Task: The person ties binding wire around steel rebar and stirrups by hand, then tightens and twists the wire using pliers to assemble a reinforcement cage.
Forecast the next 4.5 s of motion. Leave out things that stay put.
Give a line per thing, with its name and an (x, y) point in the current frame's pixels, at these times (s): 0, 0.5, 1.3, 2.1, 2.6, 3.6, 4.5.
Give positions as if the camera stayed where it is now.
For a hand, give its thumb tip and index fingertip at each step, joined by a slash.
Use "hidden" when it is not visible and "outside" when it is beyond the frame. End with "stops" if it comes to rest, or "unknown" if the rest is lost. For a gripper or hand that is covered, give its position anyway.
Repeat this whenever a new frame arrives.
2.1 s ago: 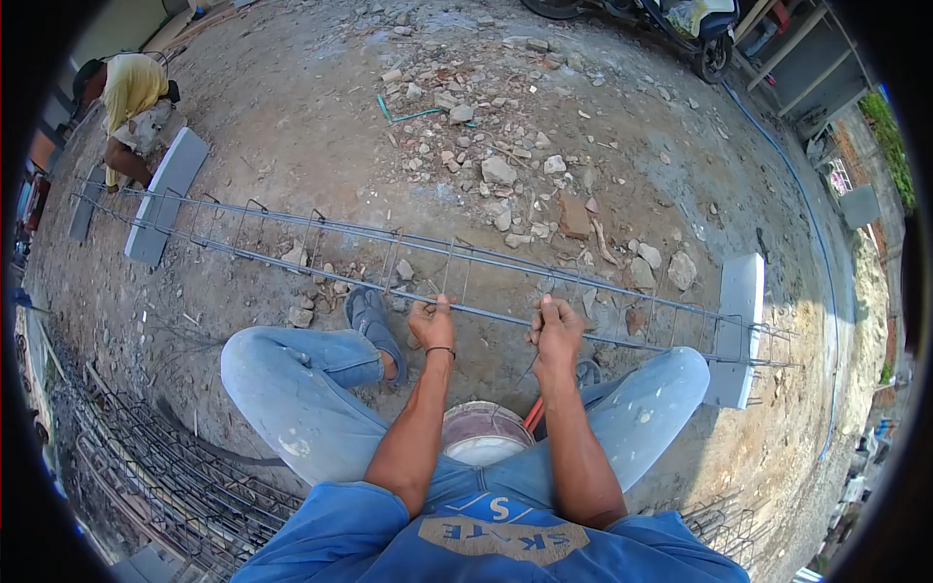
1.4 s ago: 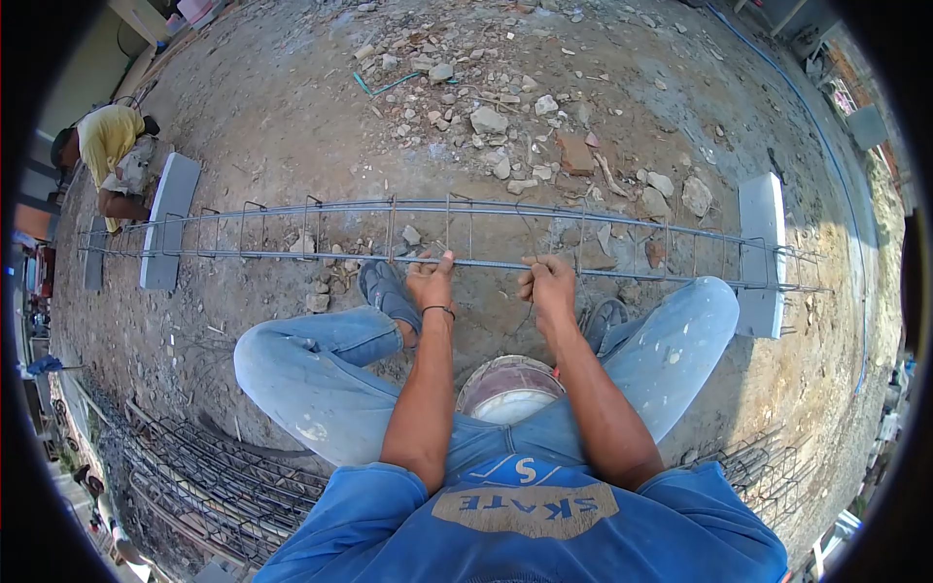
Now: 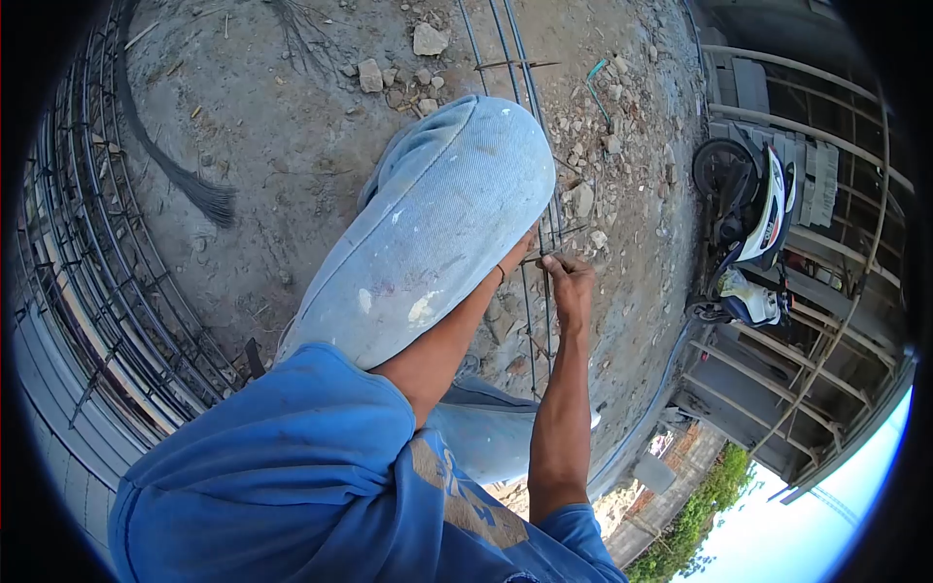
strand of binding wire: (560, 255) (567, 243) (569, 240) (548, 157) (539, 191) hidden hidden
left hand: (534, 220)/(519, 232) (530, 219)/(510, 237) (542, 259)/(518, 233) (537, 255)/(516, 234) (537, 254)/(514, 234) (546, 255)/(527, 237) (546, 254)/(527, 236)
right hand: (546, 260)/(544, 261) (546, 251)/(544, 257) (556, 248)/(554, 251) (534, 170)/(547, 156) (536, 192)/(548, 174) (535, 281)/(536, 287) (560, 243)/(532, 233)

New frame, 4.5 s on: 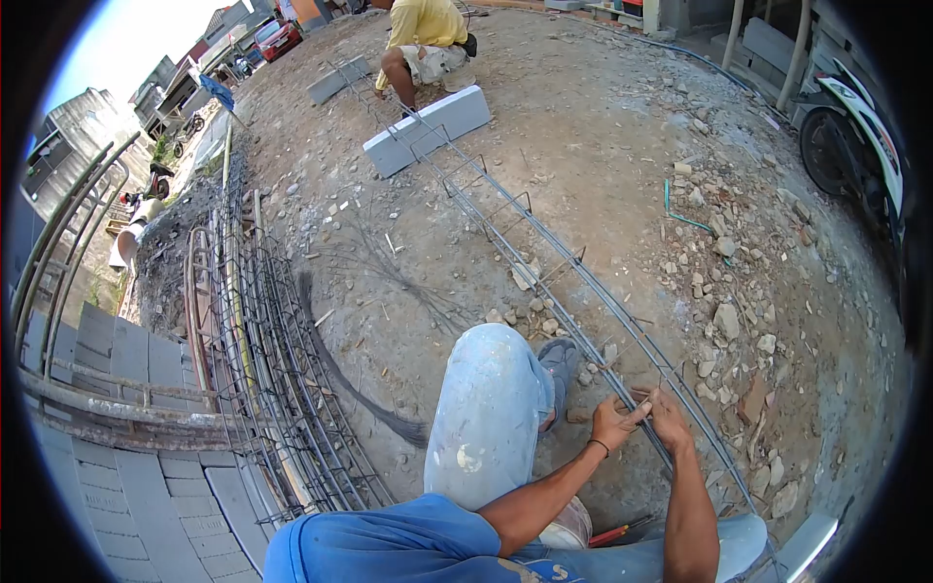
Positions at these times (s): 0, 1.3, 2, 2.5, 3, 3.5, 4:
strand of binding wire: hidden (690, 441) outside (573, 546) (581, 491) (606, 461) (603, 438)
right hand: (653, 389)/(637, 391) (721, 375)/(697, 399) (799, 562)/(788, 547) (614, 494)/(605, 490) (595, 469)/(588, 469) (613, 450)/(612, 456) (618, 434)/(612, 434)

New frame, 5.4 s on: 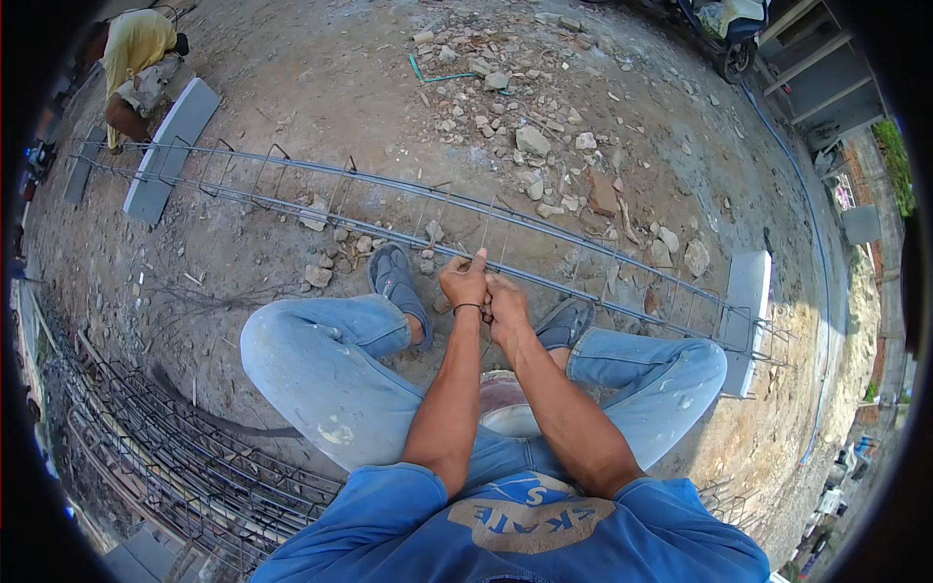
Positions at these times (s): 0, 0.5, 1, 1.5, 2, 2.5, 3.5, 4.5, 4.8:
strand of binding wire: (487, 309) (493, 318) (491, 268) (486, 260) (495, 297) (462, 262) (486, 276) (497, 277) (495, 271)
right hand: (490, 276)/(479, 277) (491, 279)/(481, 288) (496, 259)/(487, 260) (490, 253)/(484, 264) (505, 267)/(511, 267) (471, 254)/(467, 248) (497, 286)/(493, 275) (505, 287)/(503, 282) (502, 274)/(505, 274)

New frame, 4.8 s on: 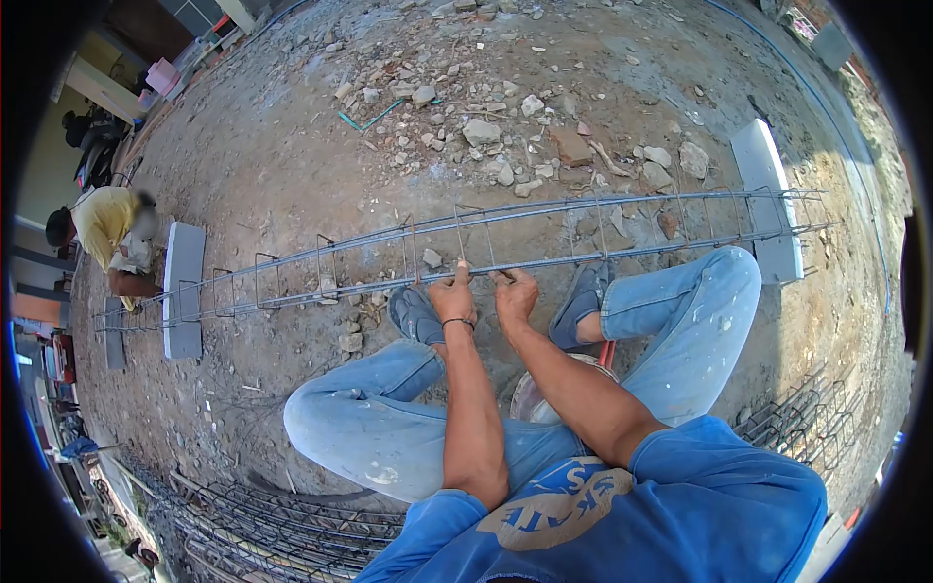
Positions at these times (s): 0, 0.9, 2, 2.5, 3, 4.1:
strand of binding wire: (487, 274) (481, 285) (465, 261) (464, 276) hidden (466, 290)
left hand: (462, 261)/(467, 278) (461, 263)/(465, 281) (453, 262)/(461, 273) (459, 266)/(466, 282) (460, 263)/(461, 283) (464, 299)/(467, 301)
right hand: (494, 274)/(497, 272) (485, 291)/(481, 289) (473, 254)/(465, 251) (462, 280)/(470, 277) (469, 277)/(472, 284) (457, 300)/(466, 305)

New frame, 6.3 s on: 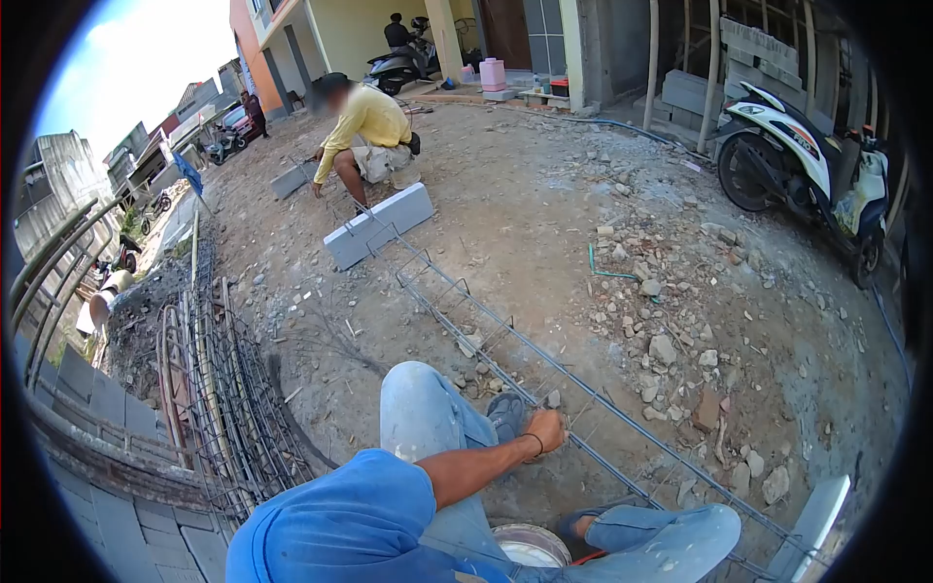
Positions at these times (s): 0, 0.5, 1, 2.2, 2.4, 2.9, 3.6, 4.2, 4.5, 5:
orange-handled pliers: (589, 558) (637, 557) (722, 543) (525, 467) (521, 470) (515, 469) (522, 465) (527, 469) (522, 470) (544, 473)
strand of binding wire: hidden hidden (553, 423) (554, 425) (558, 434) (562, 433) (568, 432) stops
left hand: (567, 435)/(557, 434) (559, 434)/(560, 432) (525, 428)/(539, 427) (535, 428)/(537, 423) (550, 442)/(544, 427) (552, 448)/(539, 446) (564, 451)/(554, 458) (561, 455)/(546, 454) (564, 455)/(550, 460) (570, 451)/(563, 460)
right hand: outside outside (705, 536)/(697, 525) (516, 452)/(510, 456) (528, 442)/(513, 455) (517, 454)/(517, 453) (530, 459)/(519, 459) (530, 462)/(519, 469) (508, 462)/(503, 464) (538, 467)/(525, 470)

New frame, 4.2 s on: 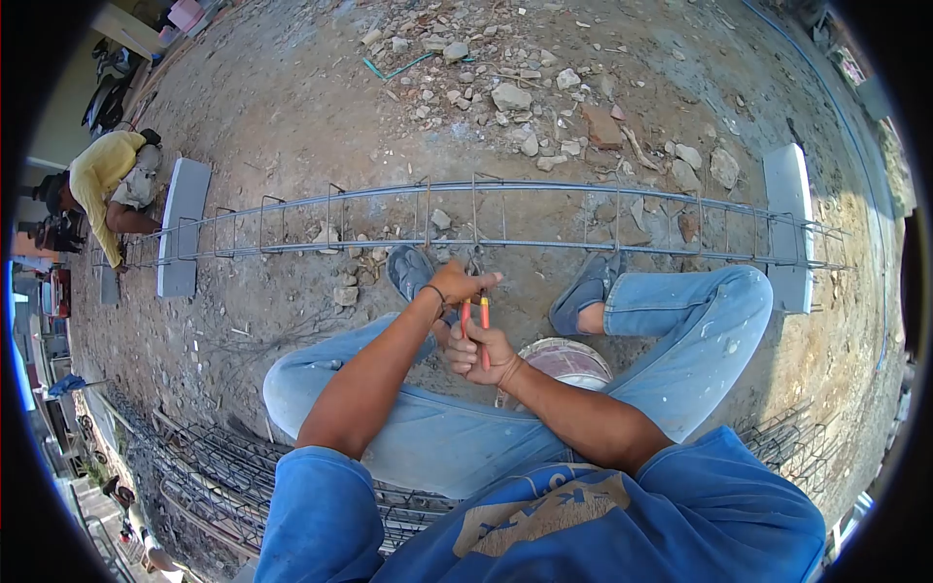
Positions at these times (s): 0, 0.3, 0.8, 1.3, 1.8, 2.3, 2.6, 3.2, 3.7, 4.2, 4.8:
orange-handled pliers: (475, 308) (472, 312) (495, 299) (489, 305) (506, 294) (530, 311) (542, 326) (546, 325) (546, 325) (546, 325) hidden
strand of binding wire: (475, 254) (475, 253) (482, 250) (490, 247) (498, 244) (482, 230) (519, 261) (592, 301) (598, 322) (551, 279) (492, 165)
left hand: (492, 278)/(477, 287) (495, 276)/(487, 291) (498, 269)/(500, 281) (482, 290)/(477, 289) (497, 246)/(501, 251) (468, 205)/(477, 218) (498, 234)/(511, 242) (478, 189)/(457, 196) (472, 184)/(475, 184) (474, 185)/(473, 176) (458, 189)/(463, 186)
right hand: (468, 319)/(465, 336) (449, 332)/(448, 337) (481, 315)/(472, 328) (443, 326)/(443, 337) (502, 332)/(490, 326) (545, 338)/(551, 336) (544, 286)/(540, 281) (554, 245)/(551, 249) (565, 268)/(563, 270) (513, 246)/(512, 247) (451, 192)/(449, 200)

